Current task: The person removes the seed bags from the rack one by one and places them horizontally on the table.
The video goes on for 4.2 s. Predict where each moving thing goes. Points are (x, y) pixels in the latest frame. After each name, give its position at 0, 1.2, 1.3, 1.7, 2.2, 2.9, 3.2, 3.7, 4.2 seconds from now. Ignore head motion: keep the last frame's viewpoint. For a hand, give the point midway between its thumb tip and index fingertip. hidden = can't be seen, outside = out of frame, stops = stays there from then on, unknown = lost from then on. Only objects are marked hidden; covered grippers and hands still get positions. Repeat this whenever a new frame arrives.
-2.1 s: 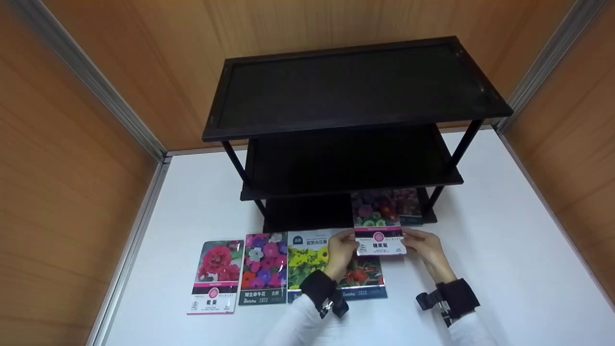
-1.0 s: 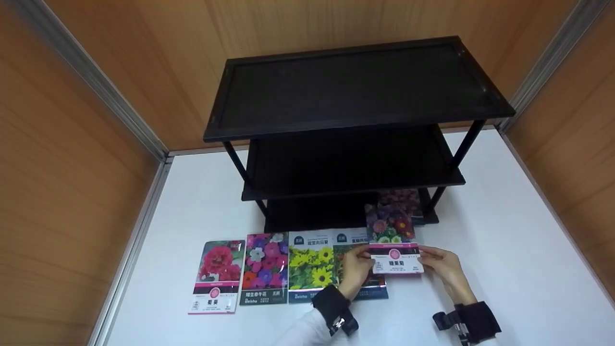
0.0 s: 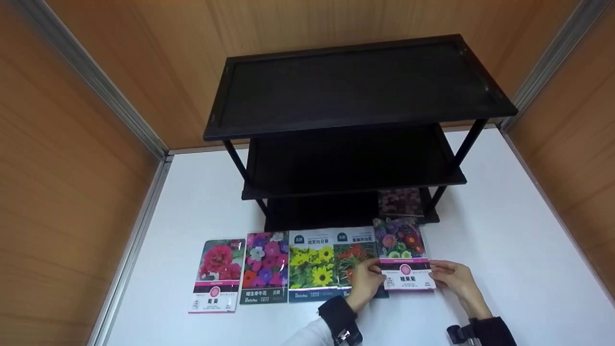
left hand: (378, 270) (377, 279) (376, 281) (375, 280) (375, 273) (379, 259) (380, 248) (375, 230) unknown
right hand: (427, 270) (426, 277) (426, 277) (427, 278) (427, 277) (427, 259) (427, 248) (428, 231) unknown

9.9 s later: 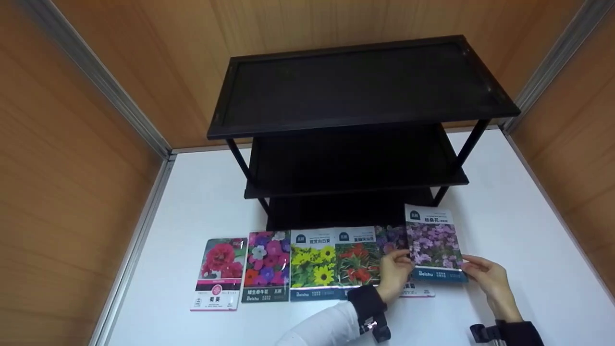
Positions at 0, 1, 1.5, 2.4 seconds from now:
teal and white seed packet with small purple flowers: (434, 243) (445, 253) (447, 255) (448, 259)
left hand: (409, 259) (420, 268) (424, 270) (424, 273)
right hand: (455, 262) (472, 272) stops

